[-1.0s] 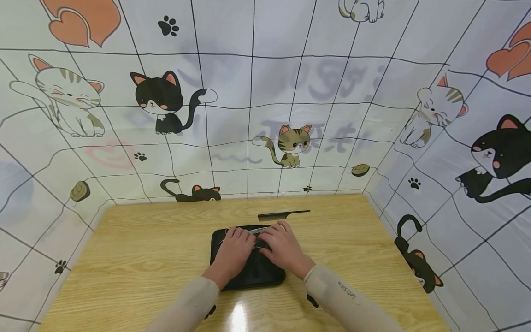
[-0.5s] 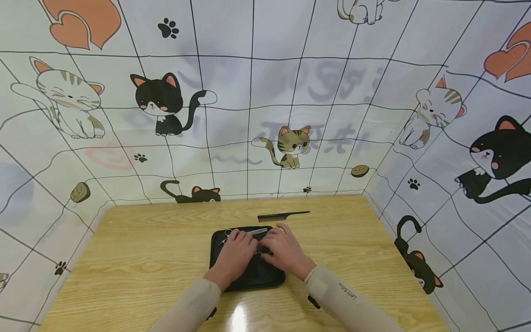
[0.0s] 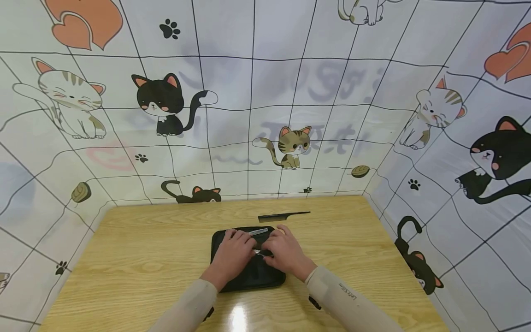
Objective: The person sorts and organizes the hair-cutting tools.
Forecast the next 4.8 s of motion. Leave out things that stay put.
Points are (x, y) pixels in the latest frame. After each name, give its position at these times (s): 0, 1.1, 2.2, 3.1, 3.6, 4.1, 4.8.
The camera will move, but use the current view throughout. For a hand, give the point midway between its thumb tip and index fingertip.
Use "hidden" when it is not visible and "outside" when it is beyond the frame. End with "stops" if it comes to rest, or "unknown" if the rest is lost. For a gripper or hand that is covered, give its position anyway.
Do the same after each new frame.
silver straight hair scissors: (260, 252) (273, 242) (278, 241) (279, 242) (277, 243) (273, 243) (268, 244)
left hand: (257, 249) (218, 266) (220, 271) stops
right hand: (265, 255) (285, 246) (291, 244) (291, 244) (286, 244) (284, 244) (280, 245)

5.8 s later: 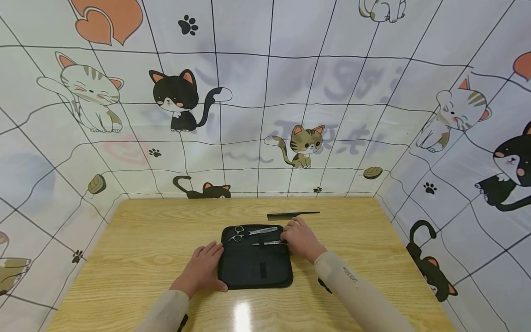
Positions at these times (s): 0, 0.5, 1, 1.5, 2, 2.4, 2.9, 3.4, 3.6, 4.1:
silver straight hair scissors: (275, 243) (272, 242) (266, 243) (264, 243) (265, 243) (264, 242) (262, 243) (257, 243) stops
right hand: (288, 243) (286, 241) (277, 241) (275, 241) (282, 241) (283, 241) (280, 242) (275, 244) stops

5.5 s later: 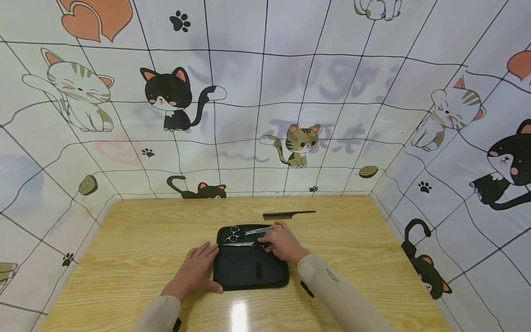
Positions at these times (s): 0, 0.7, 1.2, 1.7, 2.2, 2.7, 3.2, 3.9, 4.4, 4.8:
right hand: (264, 245) (264, 246) (267, 245) (267, 245) (267, 245) (267, 246) (273, 241) (292, 232) (298, 228) (298, 224)

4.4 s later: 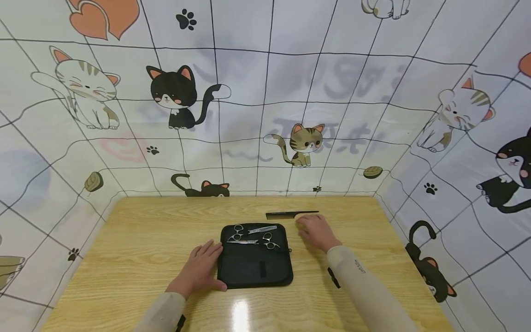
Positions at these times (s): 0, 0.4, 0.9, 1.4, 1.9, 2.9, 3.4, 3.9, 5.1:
black tail comb: (290, 214) (290, 214) (290, 214) (291, 215) (293, 219) (298, 222) stops

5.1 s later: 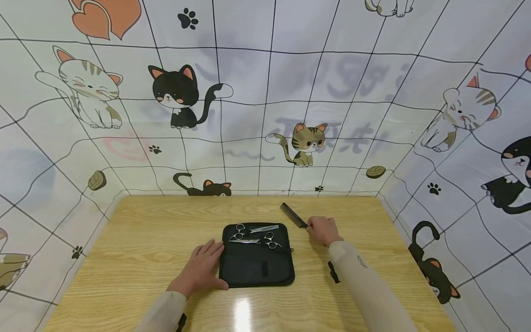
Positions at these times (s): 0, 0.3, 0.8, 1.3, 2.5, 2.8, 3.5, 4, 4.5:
black tail comb: (300, 222) (300, 223) (299, 220) (293, 219) (269, 228) (264, 234) (258, 241) (258, 244) (257, 245)
left hand: (230, 266) (230, 266) (228, 265) (224, 251) (236, 238) (241, 238) (244, 244) (245, 248) (244, 248)
right hand: (311, 229) (312, 230) (313, 228) (306, 225) (287, 233) (284, 238) (280, 242) (278, 245) (277, 246)

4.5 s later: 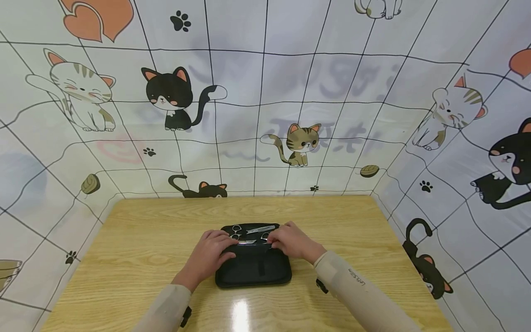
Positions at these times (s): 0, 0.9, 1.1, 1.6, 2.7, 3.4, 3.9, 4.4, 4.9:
black tail comb: (253, 245) (248, 245) (244, 245) (231, 246) (215, 257) (215, 261) (218, 264) (220, 265) (222, 266)
left hand: (240, 249) (234, 249) (229, 249) (214, 250) (198, 257) (197, 262) (200, 265) (202, 268) (204, 270)
right hand: (273, 246) (275, 244) (277, 239) (286, 241) (288, 255) unknown

